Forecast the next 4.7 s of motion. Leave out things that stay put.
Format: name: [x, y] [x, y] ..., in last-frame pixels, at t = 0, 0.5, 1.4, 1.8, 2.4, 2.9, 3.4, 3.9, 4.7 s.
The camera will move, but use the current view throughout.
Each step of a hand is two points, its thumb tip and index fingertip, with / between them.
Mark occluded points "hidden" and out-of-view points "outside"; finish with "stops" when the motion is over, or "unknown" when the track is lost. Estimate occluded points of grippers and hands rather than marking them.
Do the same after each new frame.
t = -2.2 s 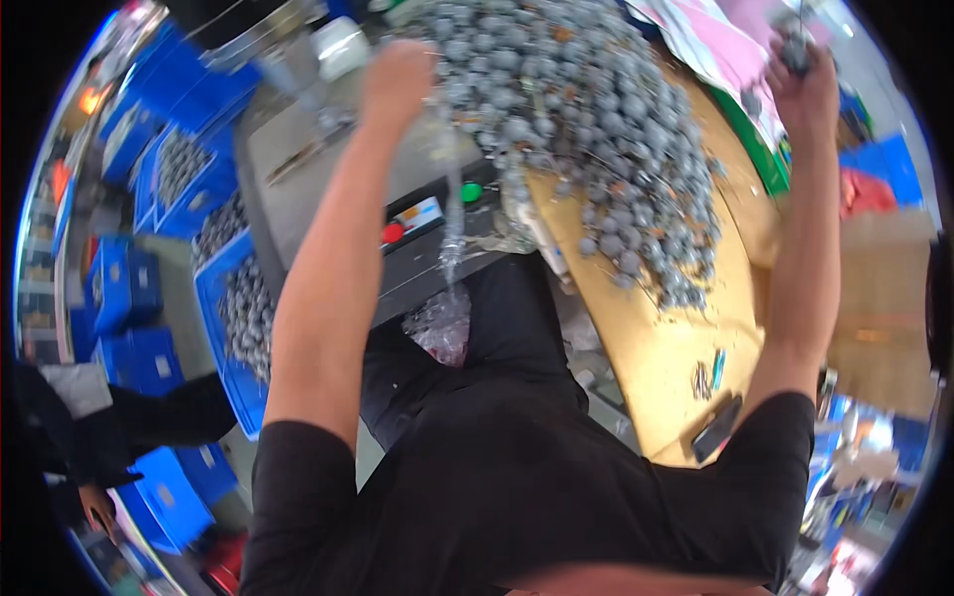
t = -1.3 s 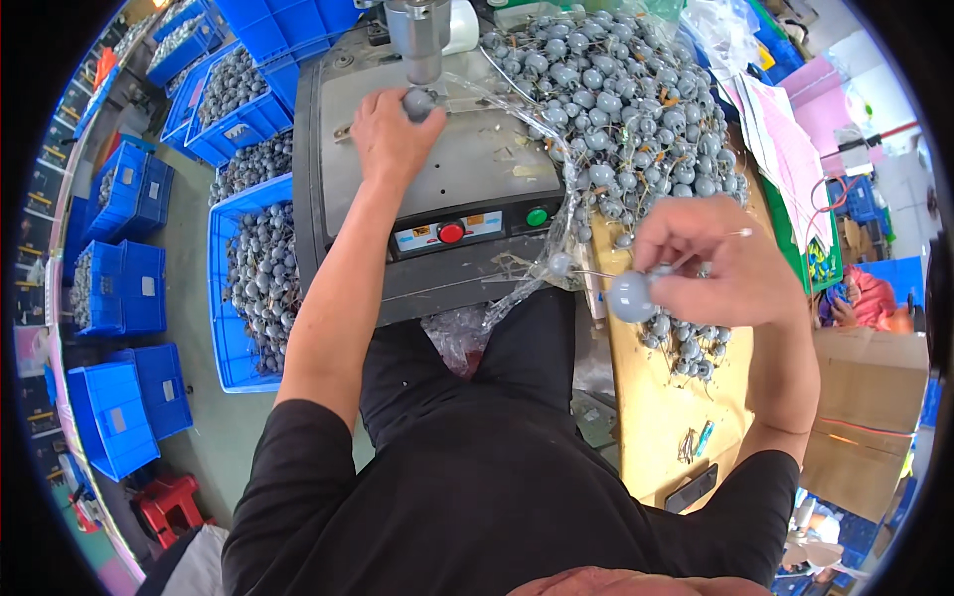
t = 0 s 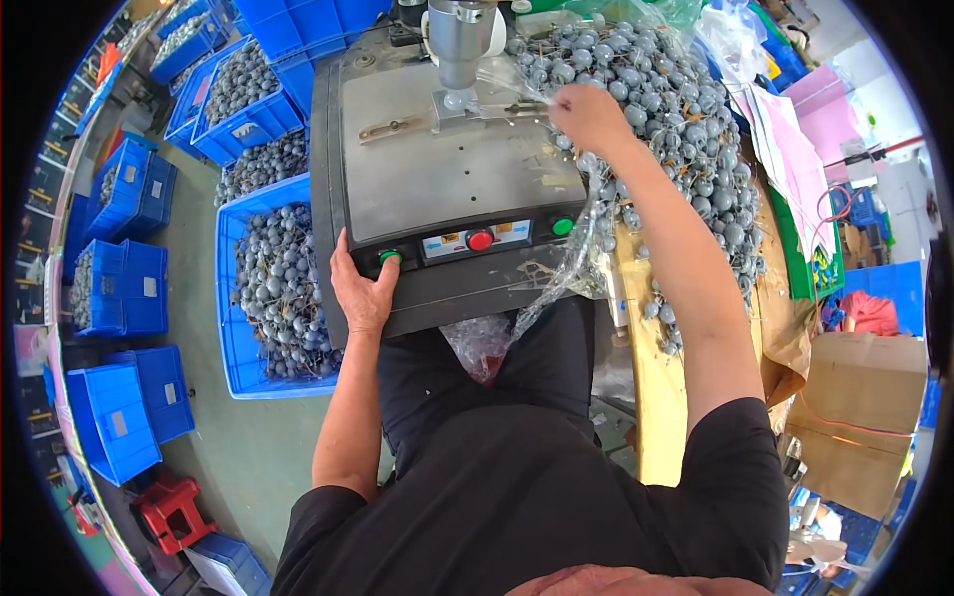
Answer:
clear plastic film strip: [593, 186] [455, 190] [455, 190] [455, 190] [577, 184] [566, 198] [566, 198] [559, 191] [441, 176]
gray plastic ball with stem: hidden hidden [732, 232] [832, 222] [815, 197] [691, 315] [467, 112] [459, 101] [459, 101]
left hand: [392, 258]/[343, 230] [394, 256]/[347, 229] [375, 251]/[340, 225] [404, 158]/[383, 151] [544, 121]/[524, 119] [470, 111]/[431, 94] [276, 263]/[241, 256] [399, 261]/[350, 232] [381, 257]/[343, 235]
right hand: [555, 112]/[559, 111] [496, 202]/[502, 208] [719, 230]/[738, 238] [850, 205]/[832, 202] [828, 204]/[807, 187] [707, 300]/[709, 284] [482, 118]/[488, 110] [517, 104]/[527, 90] [536, 205]/[538, 221]

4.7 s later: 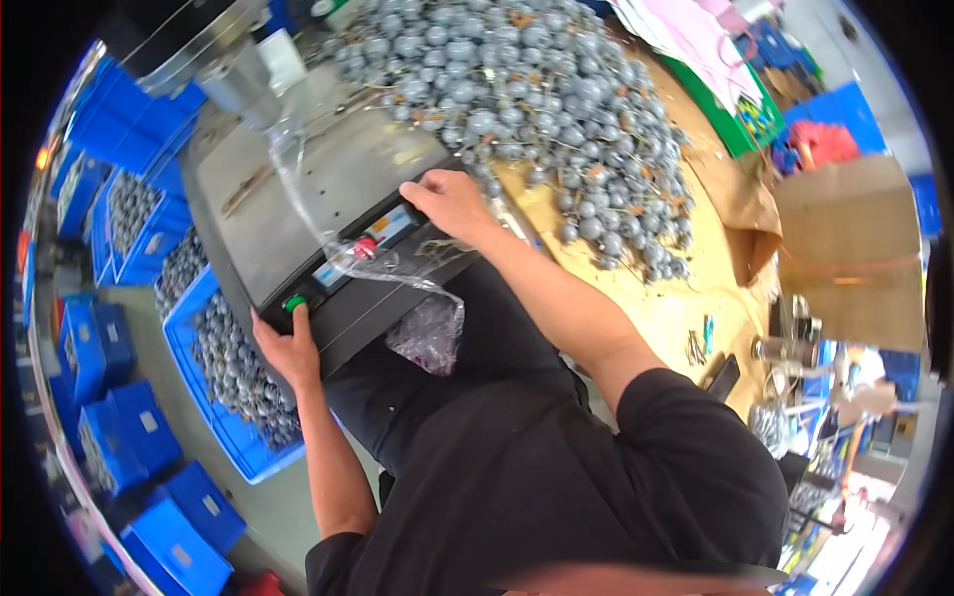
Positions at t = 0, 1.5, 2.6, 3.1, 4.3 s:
clear plastic film strip: [306, 209] [415, 162] [436, 190] [442, 160] [332, 216]
gray plastic ball with stem: hidden [617, 68] [296, 131] [290, 139] [290, 139]
left hand: [297, 306]/[257, 303] [394, 107]/[384, 118] [228, 355]/[196, 368] [312, 308]/[261, 301] [301, 305]/[260, 301]
right hand: [404, 189]/[419, 201] [637, 73]/[605, 52] [313, 131]/[316, 121] [385, 89]/[385, 76] [484, 137]/[482, 113]

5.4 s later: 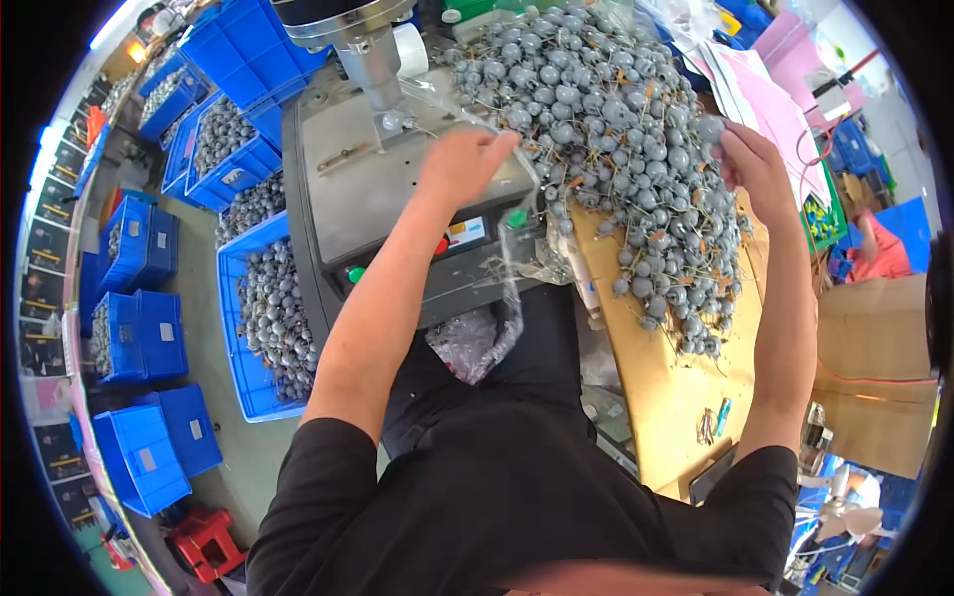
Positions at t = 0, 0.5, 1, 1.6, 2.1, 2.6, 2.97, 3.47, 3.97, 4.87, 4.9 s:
clear plastic film strip: [526, 167] [513, 181] [513, 181] [513, 181] [513, 181] [519, 185] [402, 218] [491, 184] stops
gray plastic ball with stem: [392, 121] [394, 117] [259, 270] hidden hidden hidden hidden hidden hidden hidden hidden
gray plastic ball with stem: [711, 130] [749, 148] [357, 179] [390, 117] stops
gray plastic ball with stem: hidden hidden hidden hidden hidden hidden hidden hidden [672, 85] [673, 153] [671, 153]
left hand: [508, 138]/[491, 147] [415, 124]/[379, 112] [274, 270]/[244, 265] [364, 274]/[321, 256] [364, 274]/[322, 256] [359, 274]/[320, 257] [363, 274]/[324, 257] [354, 275]/[317, 258] [323, 248]/[295, 232] [454, 143]/[434, 128] [454, 144]/[433, 128]
right hand: [726, 128]/[710, 133] [784, 143]/[773, 148] [412, 161]/[416, 149] [414, 117]/[422, 106] [429, 138]/[410, 105] [472, 113]/[486, 114] [426, 223]/[441, 221] [526, 156]/[544, 153] [664, 63]/[662, 70] [674, 148]/[674, 127] [669, 149]/[671, 129]

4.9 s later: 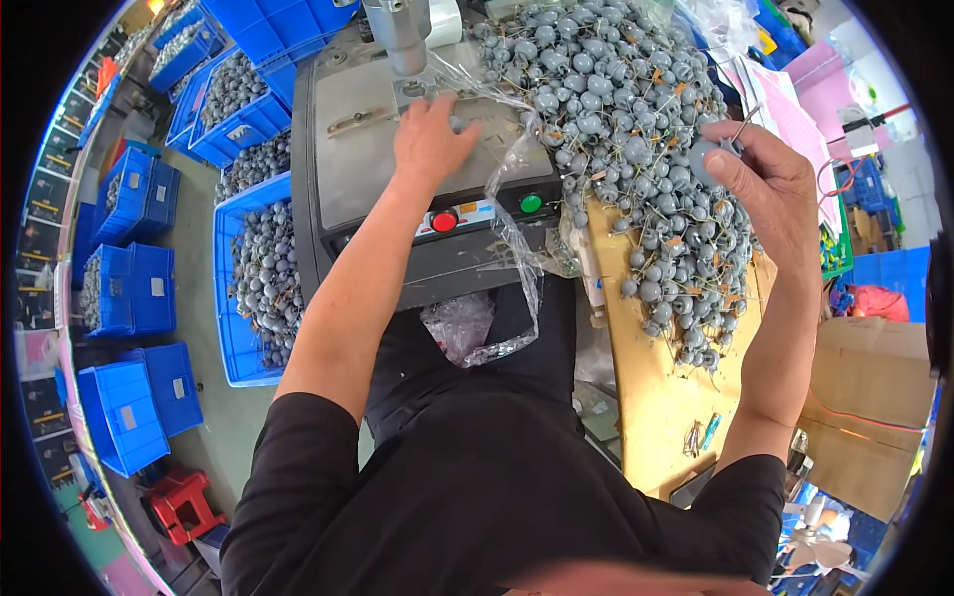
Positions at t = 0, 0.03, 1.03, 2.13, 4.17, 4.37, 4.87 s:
clear plastic film strip: [510, 161] [510, 161] [510, 161] [510, 161] [515, 126] [513, 167] [513, 167]
gray plastic ball with stem: [708, 161] [706, 161] [427, 87] [407, 87] [407, 87] [407, 87] [427, 81]
left hand: [472, 121]/[453, 104] [473, 123]/[453, 103] [313, 257]/[284, 240] [347, 246]/[308, 225] [512, 134]/[496, 131] [457, 127]/[430, 121] [435, 97]/[397, 82]
right hand: [705, 156]/[707, 135] [699, 156]/[703, 137] [434, 95]/[444, 87] [478, 181]/[488, 188] [835, 142]/[823, 137] [835, 153]/[821, 146] [827, 161]/[822, 150]

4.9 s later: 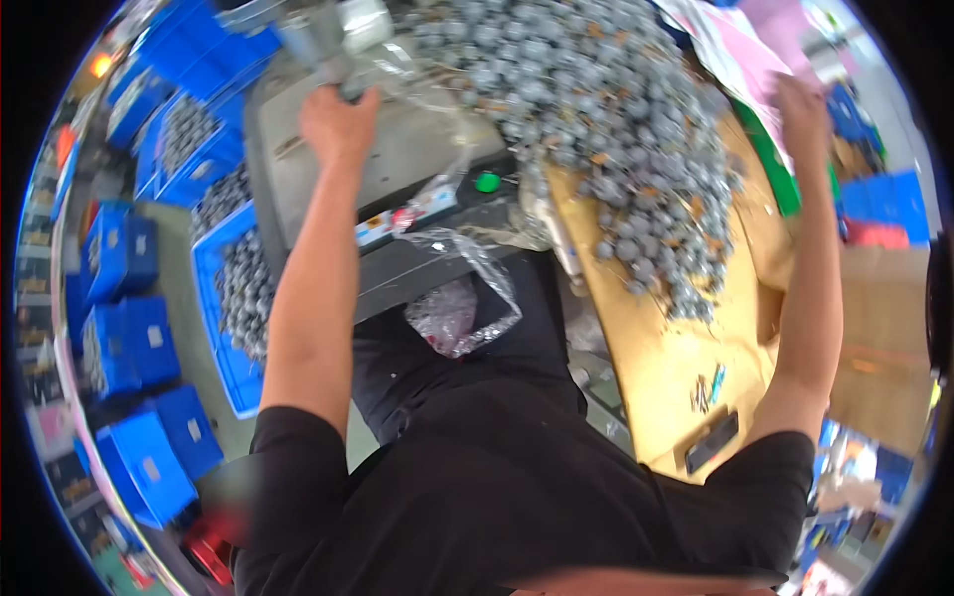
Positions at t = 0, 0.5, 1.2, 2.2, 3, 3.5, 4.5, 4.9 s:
clear plastic film strip: [459, 146] [459, 146] [459, 146] [459, 146] [446, 126] [405, 171] [365, 170] [463, 142]
gray plastic ball with stem: [352, 89] [213, 289] hidden hidden hidden hidden hidden hidden
gray plastic ball with stem: [790, 89] [766, 102] [753, 123] [341, 97] stops
gray plastic ball with stem: hidden hidden hidden hidden hidden hidden [749, 98] [690, 201]
left hand: [362, 103]/[322, 97] [225, 276]/[197, 285] [289, 252]/[265, 242] [329, 268]/[280, 249] [327, 269]/[278, 251] [315, 268]/[276, 255] [289, 182]/[288, 176] [428, 65]/[428, 78]
right hand: [779, 78]/[771, 68] [757, 87]/[747, 82] [763, 96]/[756, 92] [363, 94]/[370, 88] [388, 62]/[394, 62] [442, 167]/[448, 184] [745, 73]/[737, 78] [692, 183]/[664, 200]

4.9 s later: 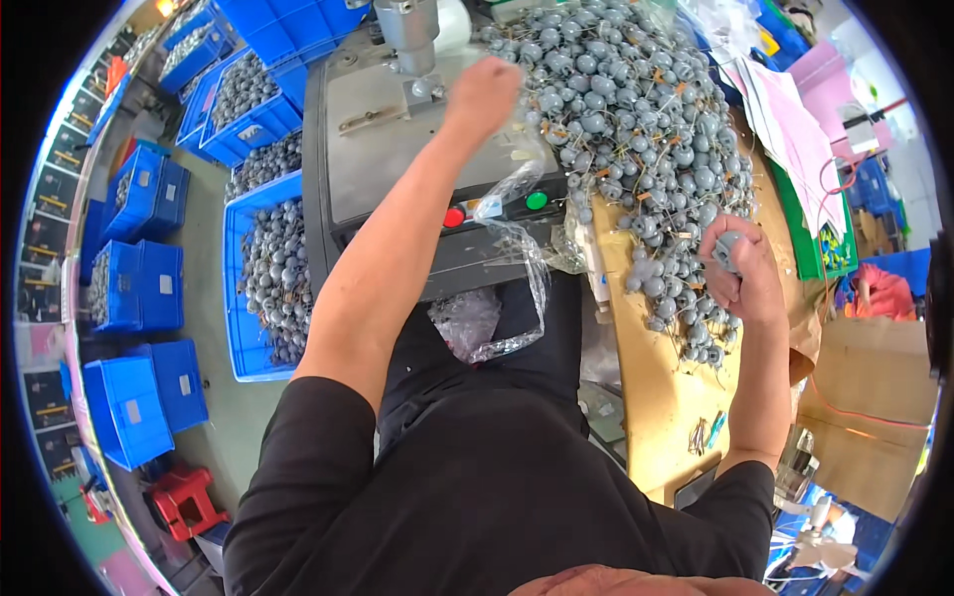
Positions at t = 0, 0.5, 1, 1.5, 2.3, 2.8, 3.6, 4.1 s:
clear plastic film strip: [529, 156] [435, 158] [435, 158] [435, 158] [435, 158] [435, 158] [462, 159] [426, 195]
gray plastic ball with stem: [422, 89] [420, 91] [309, 186] hidden hidden hidden hidden hidden
gray plastic ball with stem: [729, 249] [635, 254] [452, 266] [424, 153] [407, 94] [418, 89] stops
left hand: [506, 77]/[502, 89] [436, 102]/[397, 85] [326, 188]/[293, 172] [318, 238]/[287, 218] [369, 254]/[326, 229] unknown
right hand: [732, 234]/[703, 246] [657, 271]/[639, 230] [475, 265]/[481, 245] [434, 148]/[443, 141] [423, 100]/[430, 90] [431, 97]/[440, 93] [449, 119]/[448, 122] [514, 184]/[507, 196]

